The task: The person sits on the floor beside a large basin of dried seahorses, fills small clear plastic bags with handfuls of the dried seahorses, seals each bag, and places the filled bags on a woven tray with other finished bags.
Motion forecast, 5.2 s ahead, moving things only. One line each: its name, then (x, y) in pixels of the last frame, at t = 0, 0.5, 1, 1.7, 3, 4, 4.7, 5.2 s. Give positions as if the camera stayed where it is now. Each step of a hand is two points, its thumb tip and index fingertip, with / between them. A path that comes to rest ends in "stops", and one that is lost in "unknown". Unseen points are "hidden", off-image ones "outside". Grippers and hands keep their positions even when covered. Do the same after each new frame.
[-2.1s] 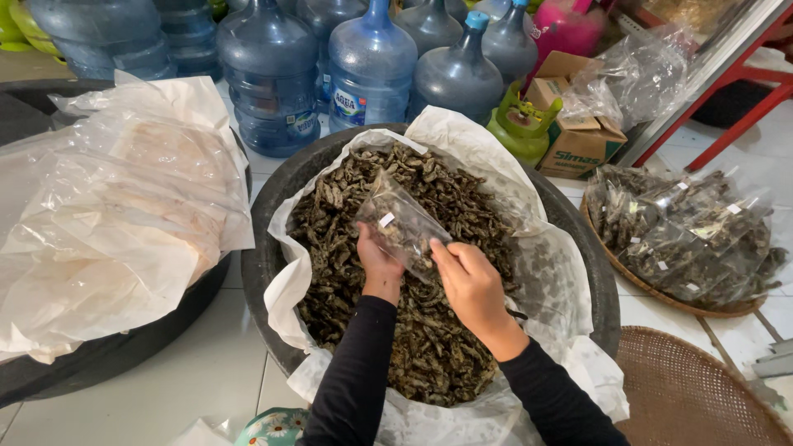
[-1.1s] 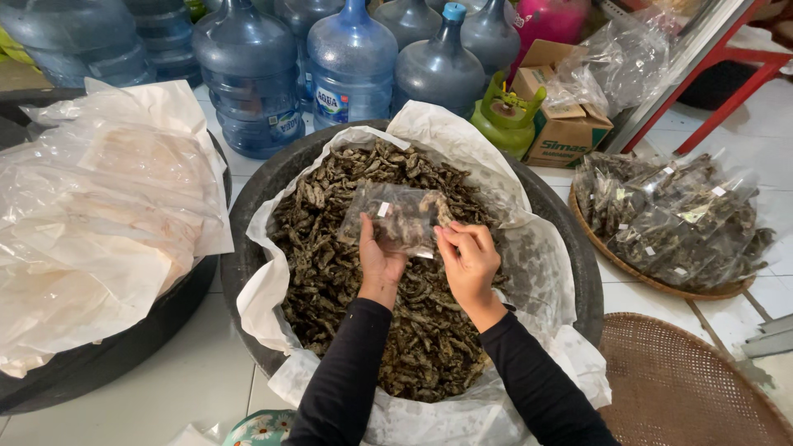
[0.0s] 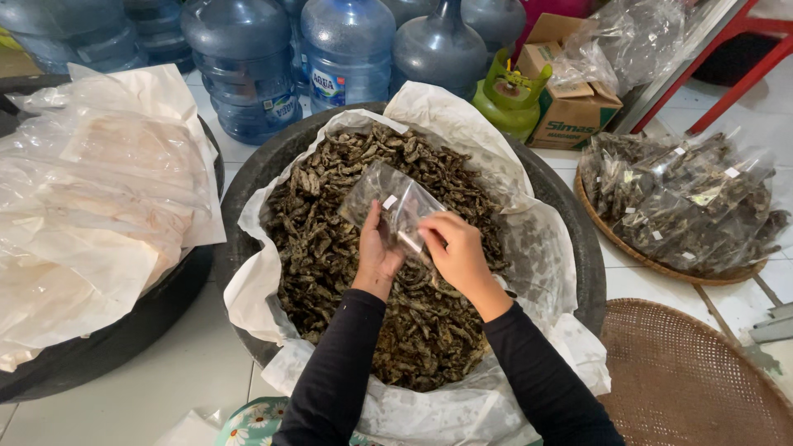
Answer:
clear plastic bag with white label: (394, 208) (375, 212) (327, 202) (347, 207) (361, 212) (407, 222) (389, 216) (400, 201)
left hand: (373, 202)/(392, 199) (338, 212)/(356, 203) (292, 210)/(304, 196) (313, 208)/(326, 199) (330, 207)/(348, 203) (377, 215)/(396, 214) (366, 210)/(382, 205) (412, 210)/(416, 200)
right hand: (420, 234)/(418, 222) (414, 238)/(416, 227) (384, 297)/(374, 275) (353, 326)/(354, 324) (426, 244)/(414, 228) (428, 226)/(425, 199) (428, 230)/(420, 204) (415, 240)/(421, 191)

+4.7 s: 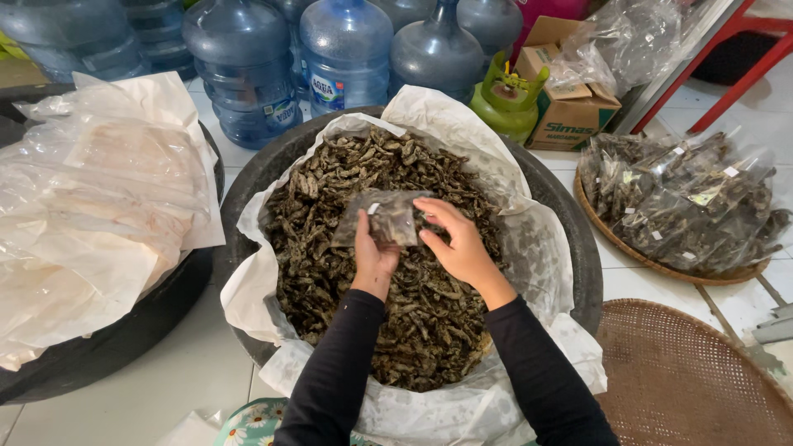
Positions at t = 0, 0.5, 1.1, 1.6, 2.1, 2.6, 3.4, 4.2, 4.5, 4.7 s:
clear plastic bag with white label: (384, 218) (395, 203) (374, 212) (349, 208) (382, 206) (382, 203) (358, 205) (401, 209) (349, 202) (349, 199)
left hand: (363, 212)/(379, 207) (407, 212)/(411, 202) (350, 205)/(363, 201) (320, 206)/(337, 197) (358, 205)/(378, 198) (360, 203)/(382, 199) (338, 202)/(354, 197) (395, 209)/(411, 204) (328, 203)/(346, 190) (329, 201)/(345, 186)
right hand: (422, 230)/(413, 205) (410, 241)/(415, 193) (420, 221)/(422, 218) (410, 234)/(407, 226) (428, 214)/(425, 205) (430, 218)/(419, 204) (430, 212)/(436, 206) (432, 213)/(426, 199) (421, 244)/(412, 231) (403, 287)/(390, 261)

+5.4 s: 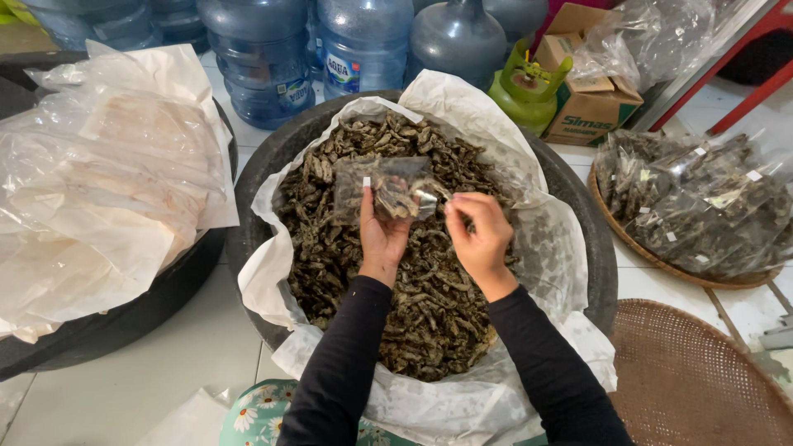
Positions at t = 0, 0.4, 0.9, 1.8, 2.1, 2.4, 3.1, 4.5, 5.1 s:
clear plastic bag with white label: (384, 190) (416, 196) (657, 290) outside hidden hidden hidden hidden hidden
clear plastic bag with white label: hidden hidden hidden hidden (211, 423) (200, 433) (349, 198) (411, 157) (479, 192)
left hand: (364, 190)/(384, 178) (414, 197)/(430, 193) (534, 303)/(533, 281) (235, 381)/(199, 355) (217, 408)/(193, 394) (183, 410)/(181, 408) (354, 219)/(330, 235) (454, 225)/(441, 182) (469, 241)/(485, 203)
right hand: (449, 205)/(456, 203) (446, 220)/(437, 194) (637, 337)/(673, 307) outside (633, 366)/(645, 342) (460, 274)/(458, 254) (468, 209)/(470, 196) (451, 222)/(427, 198) (453, 216)/(475, 175)

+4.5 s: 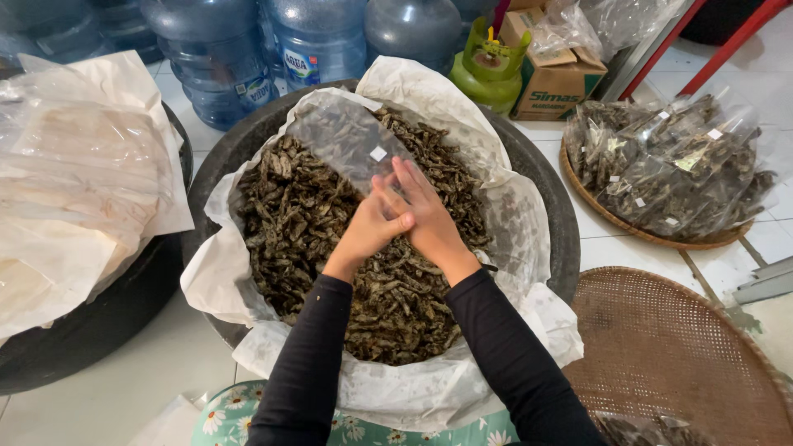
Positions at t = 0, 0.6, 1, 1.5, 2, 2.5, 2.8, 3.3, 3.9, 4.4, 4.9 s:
clear plastic bag with white label: (351, 144) (419, 172) (364, 165) (302, 183) (346, 192) (326, 192) (317, 189) (334, 200) (359, 206) (358, 209) (356, 216)
handful of dried seahorses: hidden hidden hidden hidden hidden hidden hidden (446, 159) (415, 164) (397, 196) (366, 217)
left hand: (397, 207)/(389, 167) (407, 222)/(432, 183) (366, 206)/(368, 156) (283, 168)/(273, 145) (288, 172)/(312, 157) (264, 178)/(293, 170) (253, 183)/(286, 174) (286, 194)/(308, 210) (308, 205)/(341, 217) (311, 205)/(347, 205) (317, 208)/(358, 206)
right hand: (401, 205)/(371, 183) (397, 199)/(412, 155) (369, 223)/(360, 186) (348, 243)/(336, 214) (245, 256)/(222, 240) (263, 265)/(246, 255) (319, 257)/(311, 237) (450, 161)/(459, 145) (420, 172)/(424, 153) (398, 198)/(396, 182) (397, 203)/(386, 191)

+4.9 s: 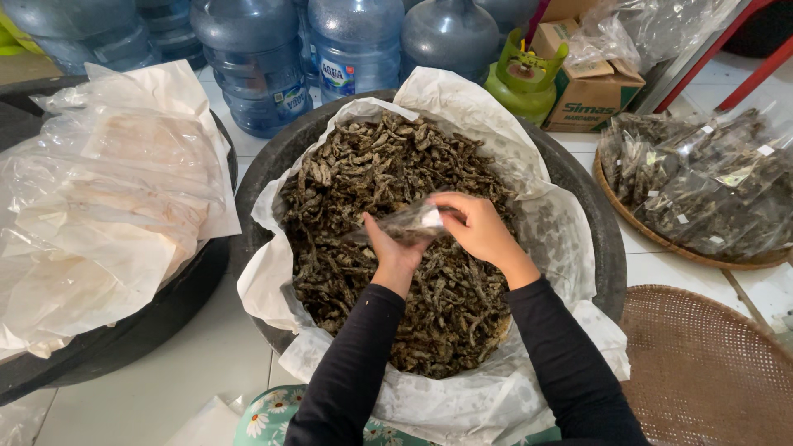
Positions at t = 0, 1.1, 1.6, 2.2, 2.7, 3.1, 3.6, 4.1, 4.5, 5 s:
clear plastic bag with white label: (400, 225) (352, 198) (352, 202) (387, 219) (410, 222) (397, 211) (386, 209) (382, 215) (391, 210) (368, 207)
handful of dried seahorses: (406, 227) (351, 199) (352, 208) hidden hidden hidden hidden hidden hidden hidden
handful of dried seahorses: hidden (427, 268) (433, 231) (436, 210) (480, 194) (428, 195) (401, 204) (409, 229) (417, 235) (388, 216)
left hand: (359, 217)/(397, 215) (302, 212)/(336, 187) (310, 213)/(333, 198) (346, 218)/(371, 206) (366, 224)/(395, 214) (345, 233)/(375, 212) (338, 236)/(370, 201) (341, 224)/(363, 197) (354, 213)/(372, 197) (329, 207)/(343, 193)
right hand: (445, 215)/(434, 202) (408, 293)/(427, 258) (427, 252)/(431, 232) (427, 227)/(434, 190) (484, 180)/(507, 176) (438, 200)/(438, 186) (432, 210)/(431, 202) (438, 227)/(426, 212) (427, 221)/(423, 214) (420, 236)/(424, 217)

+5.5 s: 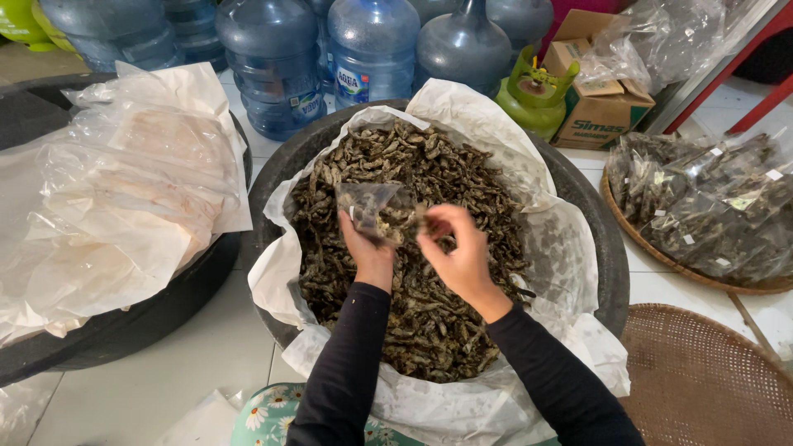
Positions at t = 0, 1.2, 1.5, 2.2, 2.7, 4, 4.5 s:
clear plastic bag with white label: (378, 212) (398, 205) (407, 206) (396, 209) (403, 205) (399, 209) (413, 206)
left hand: (340, 211)/(355, 197) (370, 202)/(390, 195) (397, 203)/(412, 198) (365, 201)/(383, 195) (374, 201)/(398, 196) (361, 206)/(383, 193) (406, 205)/(419, 201)
right hand: (420, 237)/(432, 215) (436, 231)/(434, 223) (438, 229)/(429, 205) (441, 223)/(439, 216) (443, 221)/(442, 215) (445, 230)/(439, 217) (447, 220)/(448, 203)

